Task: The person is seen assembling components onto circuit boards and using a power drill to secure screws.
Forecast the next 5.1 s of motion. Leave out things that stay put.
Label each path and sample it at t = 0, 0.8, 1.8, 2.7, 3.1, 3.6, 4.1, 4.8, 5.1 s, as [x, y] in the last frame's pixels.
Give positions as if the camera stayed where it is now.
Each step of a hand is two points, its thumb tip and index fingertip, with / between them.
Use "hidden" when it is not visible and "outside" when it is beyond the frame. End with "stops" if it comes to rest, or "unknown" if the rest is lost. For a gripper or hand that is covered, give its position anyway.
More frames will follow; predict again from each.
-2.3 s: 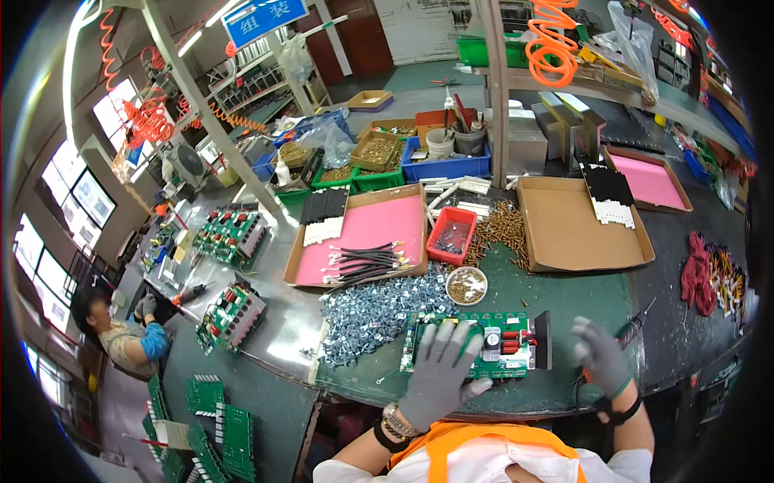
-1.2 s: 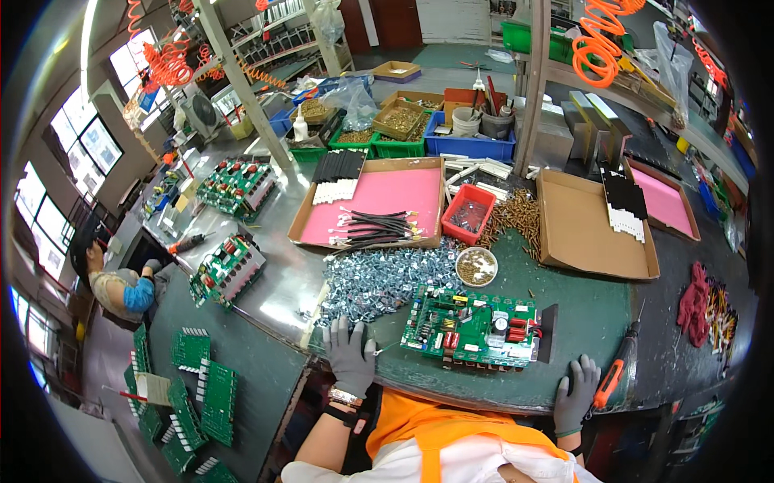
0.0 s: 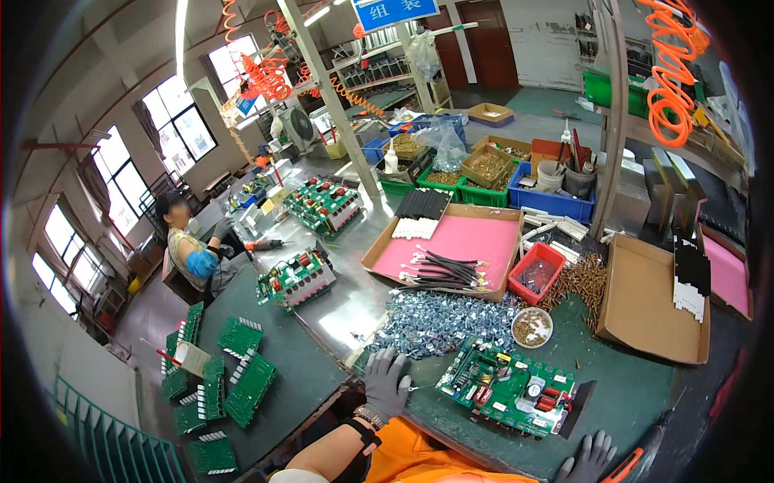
left hand: [409, 377]/[402, 356] [414, 378]/[407, 356] [405, 375]/[396, 344] [407, 360]/[400, 328] [410, 355]/[402, 325] [412, 348]/[399, 314] [414, 344]/[405, 312] [413, 343]/[405, 312] [410, 338]/[403, 307]
right hand: [568, 461]/[590, 436] [573, 465]/[584, 445] [575, 468]/[592, 453] [578, 459]/[594, 441] [580, 454]/[595, 438] [582, 447]/[608, 432] [584, 435]/[615, 418] [596, 435]/[610, 424] [595, 437]/[604, 428]

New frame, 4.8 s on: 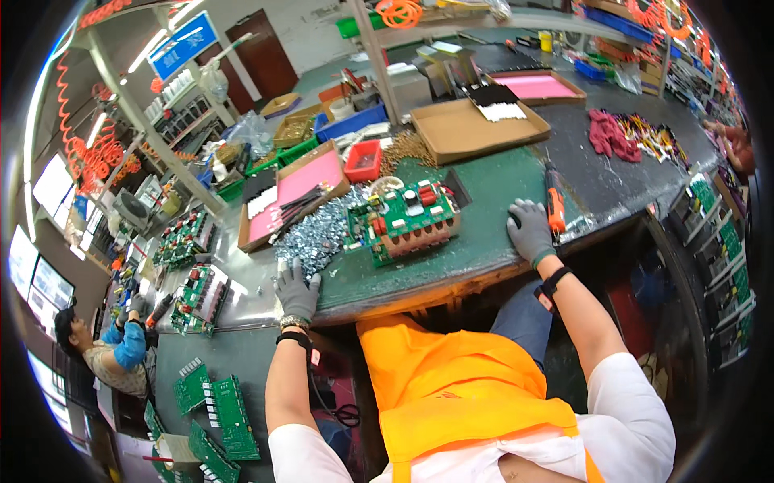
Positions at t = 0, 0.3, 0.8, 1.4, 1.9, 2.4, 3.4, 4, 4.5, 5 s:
orange and black power drill: [554, 200] [554, 200] [554, 200] [554, 200] [554, 200] [554, 200] [543, 186] [520, 173] stops
left hand: [318, 278]/[294, 260] [312, 276]/[290, 258] [296, 278]/[289, 264] [296, 271]/[291, 260] [302, 286]/[293, 266] [267, 297]/[249, 282] [316, 219]/[309, 201] [421, 252]/[411, 191] [409, 252]/[406, 193] [405, 232]/[402, 171]
right hand: [511, 221]/[513, 208] [510, 220]/[511, 212] [498, 226]/[500, 220] [496, 233]/[499, 221] [503, 237]/[504, 224] [552, 227]/[564, 189] [548, 196]/[553, 186] [432, 244]/[423, 191] [445, 234]/[424, 196] [419, 220]/[410, 174]

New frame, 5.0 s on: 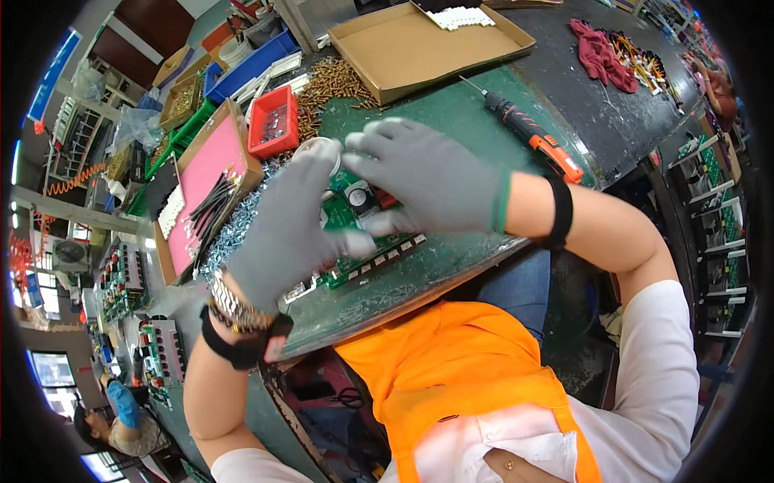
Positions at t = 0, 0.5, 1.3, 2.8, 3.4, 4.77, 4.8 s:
orange and black power drill: [535, 135] [535, 135] [535, 135] [464, 364] [480, 387] [470, 349] [470, 348]
left hand: [363, 250]/[335, 150] [348, 235]/[346, 179] [213, 335]/[205, 319] [334, 296]/[331, 281] [336, 300]/[335, 280] [369, 250]/[362, 175] [369, 248]/[362, 175]
right hand: [381, 230]/[350, 156] [384, 225]/[371, 168] [559, 174]/[565, 138] [473, 410]/[467, 366] [502, 419]/[467, 397] [467, 394]/[469, 365] [466, 393]/[468, 364]

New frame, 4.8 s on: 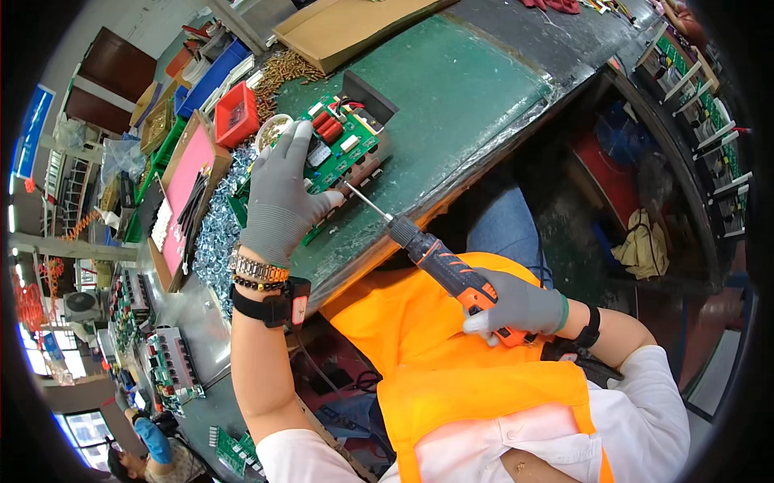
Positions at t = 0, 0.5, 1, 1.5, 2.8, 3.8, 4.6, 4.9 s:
orange and black power drill: [456, 277] [454, 274] [443, 284] [443, 286] [441, 284] [438, 285] [433, 285] [480, 275]
left hand: [330, 195]/[306, 125] [326, 188]/[307, 121] [319, 189]/[303, 120] [320, 188]/[304, 118] [318, 185]/[305, 118] [332, 180]/[309, 121] [335, 181]/[307, 124] [310, 182]/[291, 111]
right hand: [464, 329]/[464, 301] [460, 327]/[463, 299] [454, 335]/[458, 319] [451, 336]/[458, 320] [452, 340]/[452, 322] [453, 347]/[438, 318] [451, 343]/[436, 324] [502, 336]/[470, 301]

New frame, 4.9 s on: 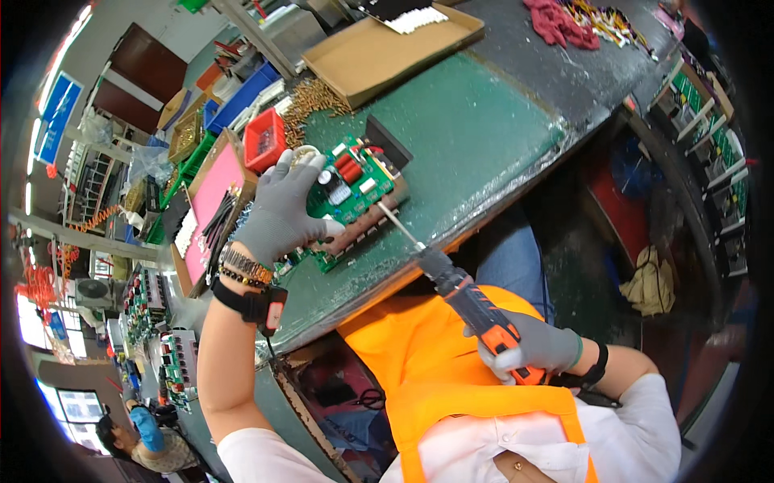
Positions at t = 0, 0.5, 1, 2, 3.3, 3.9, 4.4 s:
green circuit board assembly with heat sinks: [337, 199] [353, 221] [356, 199] [349, 184] stops
orange and black power drill: [479, 314] [513, 253] [520, 239] [451, 298] [495, 352] [478, 303] [471, 312]
left hand: [333, 217]/[318, 150] [313, 222]/[296, 189] [371, 243]/[338, 185] [241, 220]/[247, 218] [293, 227]/[296, 228] [340, 238]/[310, 167] [354, 228]/[328, 169]
right hand: [492, 369]/[469, 336] [549, 278]/[501, 269] [563, 261]/[497, 252] [474, 359]/[453, 315] [447, 355]/[438, 340] [483, 366]/[468, 315] [470, 361]/[472, 320]

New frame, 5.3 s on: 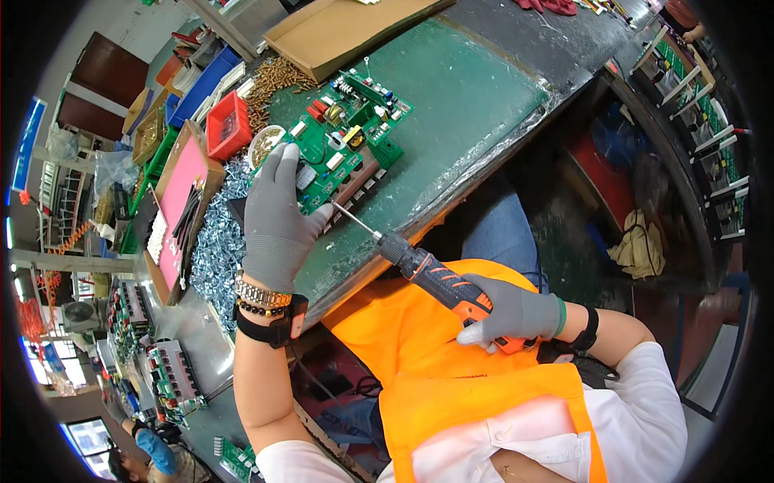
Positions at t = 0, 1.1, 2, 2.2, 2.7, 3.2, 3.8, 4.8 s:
green circuit board assembly with heat sinks: [324, 158] [323, 158] [324, 153] [323, 154] [302, 166] [305, 176] [293, 161] [198, 173]
orange and black power drill: [450, 290] [433, 300] [516, 244] [564, 163] [628, 51] outside outside outside
left hand: [322, 209]/[294, 146] [318, 207]/[294, 146] [335, 209]/[298, 147] [348, 192]/[300, 145] [323, 169]/[292, 144] [327, 165]/[313, 157] [355, 186]/[311, 161] [238, 217]/[235, 210]
right hand: [459, 341]/[457, 305] [443, 349]/[449, 326] [553, 297]/[517, 223] [590, 248]/[580, 129] [644, 119]/[626, 5] unknown

